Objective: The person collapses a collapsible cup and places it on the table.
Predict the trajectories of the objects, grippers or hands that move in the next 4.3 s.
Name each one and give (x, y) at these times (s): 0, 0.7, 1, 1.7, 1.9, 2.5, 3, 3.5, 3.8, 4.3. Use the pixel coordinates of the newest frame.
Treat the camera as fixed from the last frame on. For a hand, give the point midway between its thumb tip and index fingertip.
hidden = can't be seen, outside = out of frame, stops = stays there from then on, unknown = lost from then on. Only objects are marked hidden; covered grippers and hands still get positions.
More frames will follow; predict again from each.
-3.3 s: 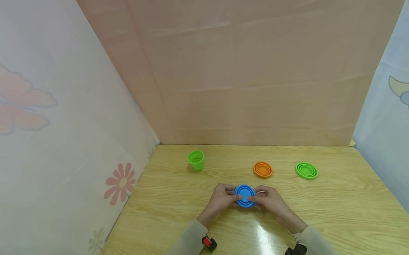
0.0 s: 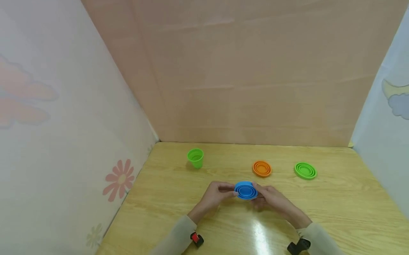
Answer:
blue collapsible cup: (246, 191) (244, 192) (244, 194) (237, 186) (234, 179) (229, 172) (226, 170) (226, 168) stops
left hand: (242, 193) (240, 194) (239, 195) (232, 184) (228, 179) (224, 171) (222, 168) (223, 167) (223, 168) (221, 171)
right hand: (253, 192) (256, 192) (255, 193) (248, 186) (245, 180) (240, 172) (237, 170) (237, 169) stops

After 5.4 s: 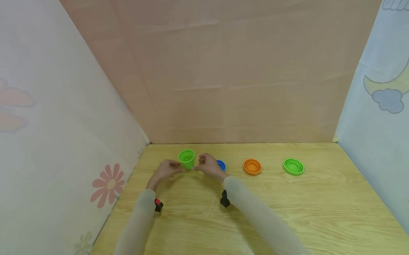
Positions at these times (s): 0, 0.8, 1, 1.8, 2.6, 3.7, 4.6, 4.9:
green collapsible cup: (187, 159) (187, 157) (187, 158) (200, 162) (225, 173) (240, 183) (237, 181) (235, 181)
left hand: (184, 169) (186, 161) (186, 161) (199, 165) (223, 177) (238, 188) (236, 181) (234, 180)
right hand: (198, 164) (191, 160) (191, 161) (205, 165) (231, 178) (247, 187) (247, 179) (245, 176)

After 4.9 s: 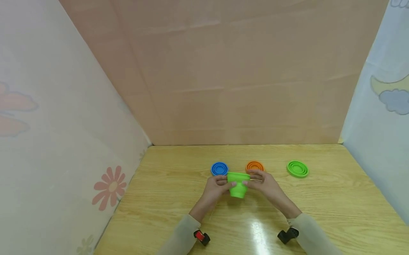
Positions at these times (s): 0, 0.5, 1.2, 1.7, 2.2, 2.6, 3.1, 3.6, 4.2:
left hand: (237, 182) (235, 180) (236, 182) (235, 184) (234, 186) (235, 187) (236, 189) (238, 189) (240, 192)
right hand: (249, 179) (248, 181) (248, 187) (247, 186) (248, 185) (249, 187) (248, 189) (248, 192) (250, 192)

